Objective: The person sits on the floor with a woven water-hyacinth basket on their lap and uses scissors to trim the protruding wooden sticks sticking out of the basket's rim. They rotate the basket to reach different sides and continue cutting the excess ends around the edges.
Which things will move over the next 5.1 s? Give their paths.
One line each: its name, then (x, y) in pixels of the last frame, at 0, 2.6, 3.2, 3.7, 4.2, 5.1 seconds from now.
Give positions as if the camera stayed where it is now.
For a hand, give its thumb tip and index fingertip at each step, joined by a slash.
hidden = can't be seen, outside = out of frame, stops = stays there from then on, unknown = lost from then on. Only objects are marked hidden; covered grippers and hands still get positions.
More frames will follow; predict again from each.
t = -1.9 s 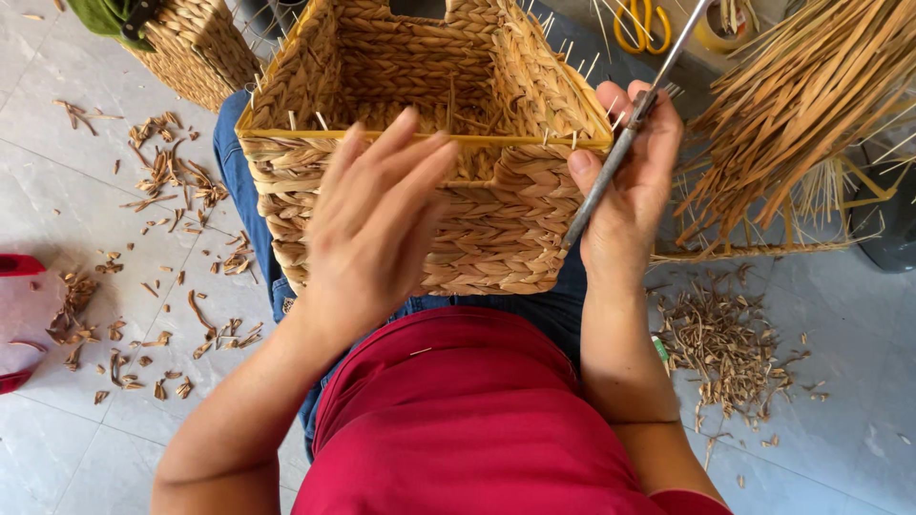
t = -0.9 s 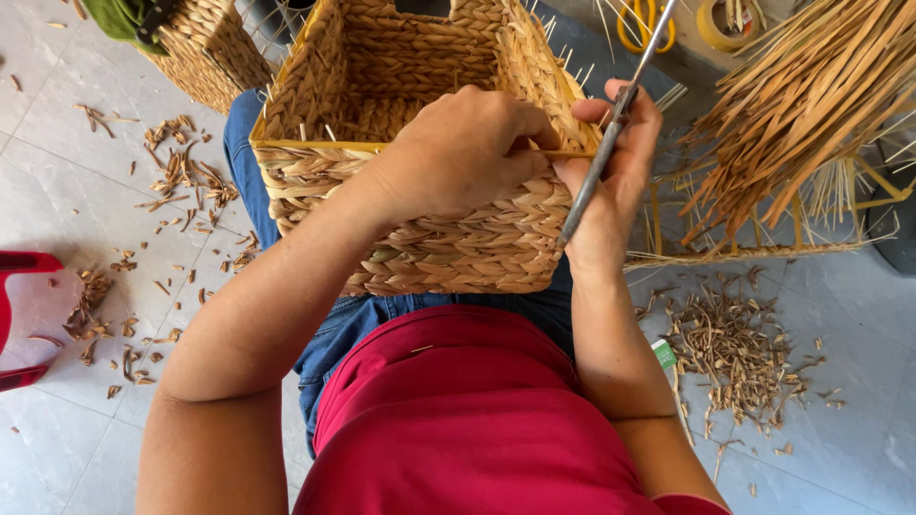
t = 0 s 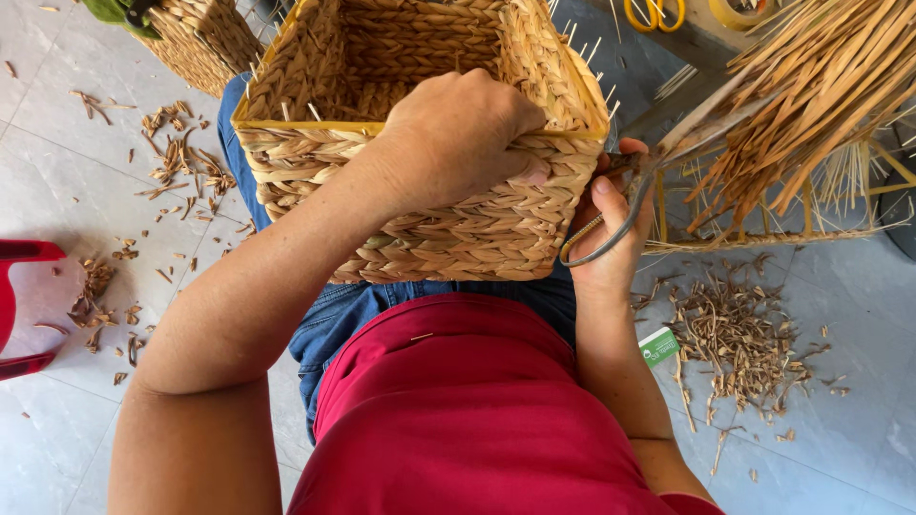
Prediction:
woven basket with yellow rim: (422, 132) hidden (366, 136) (446, 107) (461, 129) (438, 106)
large gray metal scissors: (651, 160) (619, 167) (629, 94) (699, 84) (664, 97) (668, 116)
right hand: (602, 186)/(626, 141) (631, 154)/(631, 135) (601, 116)/(618, 91) (661, 103)/(678, 72) (623, 123)/(645, 100) (624, 138)/(668, 111)

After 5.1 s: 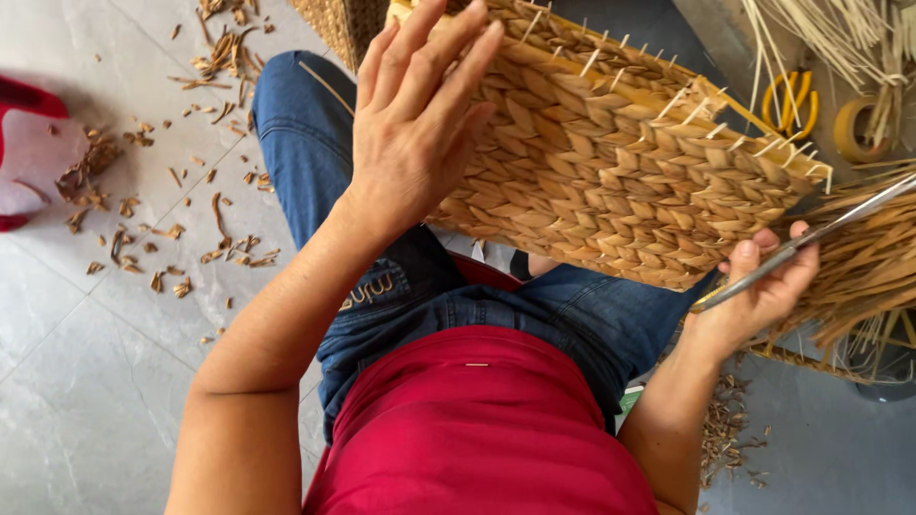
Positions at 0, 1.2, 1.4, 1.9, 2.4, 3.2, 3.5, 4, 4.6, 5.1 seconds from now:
woven basket with yellow rim: (594, 146) (582, 123) (579, 120) (570, 119) (568, 120) (594, 119) (600, 121) (604, 127) stops
large gray metal scissors: (801, 240) (606, 101) (610, 103) (607, 79) (623, 79) (529, 193) (513, 191) (498, 147) (520, 202) (555, 221)
left hand: (473, 110)/(483, 42) (479, 116)/(495, 67) (476, 119)/(497, 69) (473, 125)/(496, 75) (475, 125)/(497, 74) (445, 38)/(441, 31) (457, 61)/(437, 39) (465, 70)/(429, 43) (453, 51)/(447, 37) (460, 44)/(445, 28)
right hand: (746, 242)/(801, 234) (596, 180)/(625, 90) (604, 183)/(630, 94) (603, 167)/(628, 75) (626, 148)/(639, 78) (537, 204)/(547, 152) (522, 210)/(531, 149) (496, 191)/(524, 113) (522, 227)/(536, 164) (537, 244)/(574, 182)

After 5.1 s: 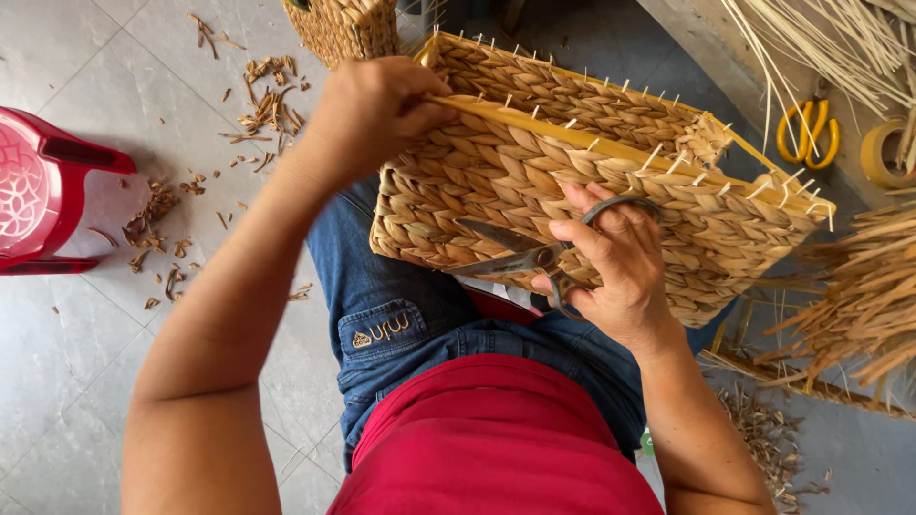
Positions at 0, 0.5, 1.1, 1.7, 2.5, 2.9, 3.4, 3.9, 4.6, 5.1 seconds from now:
woven basket with yellow rim: (587, 172) (590, 174) (594, 173) (595, 177) (590, 186) (577, 178) (577, 178) (585, 185) (573, 187) (576, 182)
large gray metal scissors: (545, 257) (545, 257) (545, 225) (525, 209) (746, 258) (727, 201) (720, 192) (775, 278) (650, 285) (720, 303)
left hand: (452, 106)/(439, 92) (423, 106)/(434, 91) (441, 84)/(438, 99) (437, 82)/(425, 100) (612, 183)/(604, 157) (616, 83)/(629, 71) (606, 65)/(624, 49) (633, 137)/(640, 120) (642, 177)/(644, 153) (690, 193)/(691, 182)
right hand: (532, 278)/(558, 222) (533, 280)/(560, 229) (542, 247)/(570, 193) (546, 254)/(550, 188) (706, 316)/(758, 247) (723, 272)/(741, 197) (726, 257)/(741, 186) (715, 272)/(792, 234) (645, 260)/(682, 250) (669, 303)/(732, 284)

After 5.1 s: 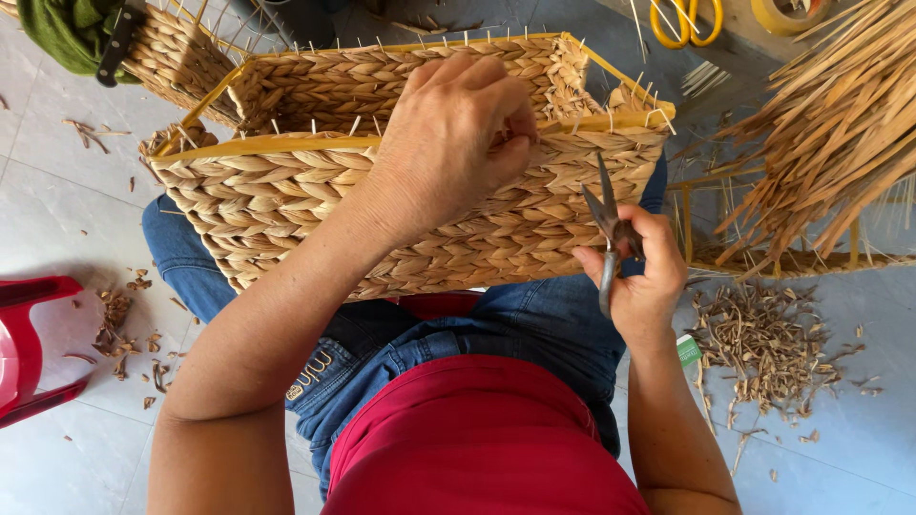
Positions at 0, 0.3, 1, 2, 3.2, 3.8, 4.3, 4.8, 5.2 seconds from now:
large gray metal scissors: (615, 232) (588, 228) (557, 193) (485, 225) (585, 233) (711, 181) (686, 130) (705, 159) (685, 143)
left hand: (517, 140)/(510, 130) (489, 148)/(484, 135) (494, 135)/(488, 121) (473, 151)/(426, 141) (539, 128)/(546, 86) (648, 84)/(635, 79) (657, 89)/(643, 76) (594, 95)/(579, 87) (592, 51)/(587, 44)
right hand: (571, 247)/(618, 210) (567, 247)/(600, 208) (554, 218)/(575, 181) (510, 218)/(493, 183) (595, 218)/(609, 193) (671, 222)/(721, 166) (664, 190)/(710, 122) (686, 224)/(724, 151) (672, 218)/(706, 137)

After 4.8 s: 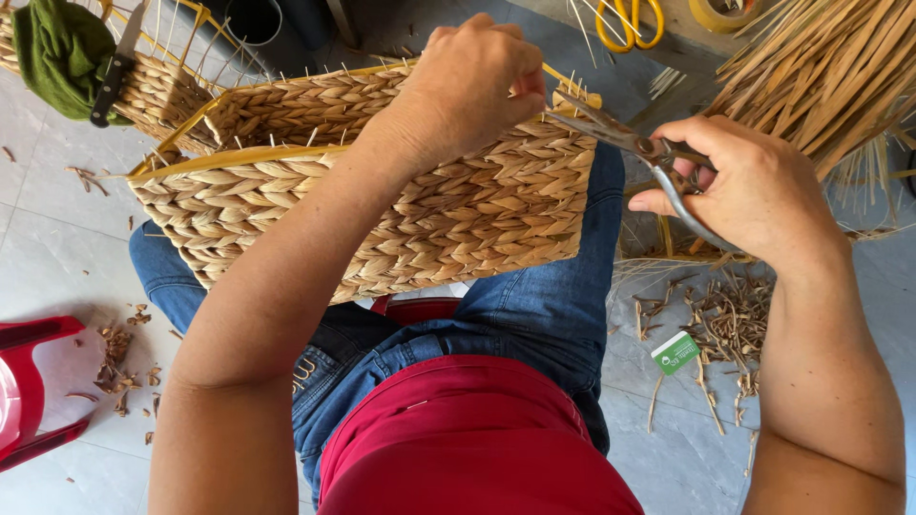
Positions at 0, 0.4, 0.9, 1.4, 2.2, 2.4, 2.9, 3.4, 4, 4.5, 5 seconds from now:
large gray metal scissors: (644, 147) (623, 134) (603, 125) (629, 124) (553, 198) (552, 189) (670, 175) (631, 190) (613, 160) (610, 159) (649, 161)
left hand: (535, 97)/(520, 92) (519, 56)/(512, 51) (465, 69)/(457, 67) (460, 78)/(454, 56) (538, 128)/(508, 119) (538, 127)/(517, 119) (534, 116)/(545, 102) (527, 138)/(529, 132) (514, 140)/(511, 144) (513, 141)/(515, 145) (516, 122)/(523, 102)
right hand: (635, 210)/(661, 139) (620, 204)/(643, 127) (604, 196)/(628, 120) (622, 179)/(639, 142) (578, 177)/(565, 156) (574, 175)/(566, 151) (603, 186)/(646, 152) (601, 218)/(637, 173) (632, 154)/(617, 143) (631, 153)/(620, 147) (620, 188)/(649, 149)

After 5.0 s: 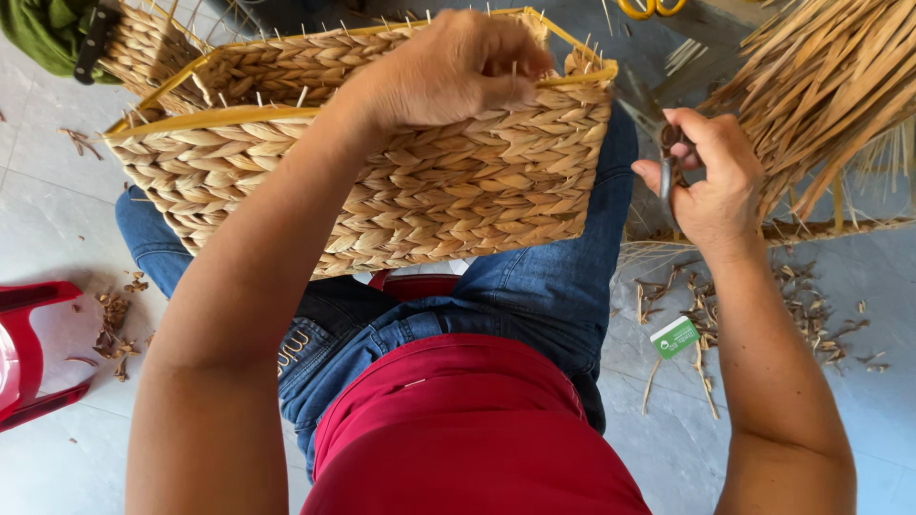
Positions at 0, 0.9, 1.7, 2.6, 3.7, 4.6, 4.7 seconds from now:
woven basket with yellow rim: (372, 140) (374, 149) (389, 140) (381, 148) (374, 141) (383, 146) (392, 145)
large gray metal scissors: (667, 136) (623, 178) (662, 180) (632, 164) (634, 171) (652, 153) (659, 159)
left hand: (527, 87)/(536, 66) (529, 169)/(529, 152) (562, 249)/(581, 214) (423, 211)/(374, 147) (363, 86)/(350, 85) (169, 121)/(163, 68) (155, 135)/(143, 67)
right hand: (633, 164)/(668, 122) (653, 179)/(633, 164) (622, 176)/(653, 150) (584, 175)/(626, 149) (583, 181)/(630, 154) (606, 177)/(635, 148) (615, 177)/(641, 151)

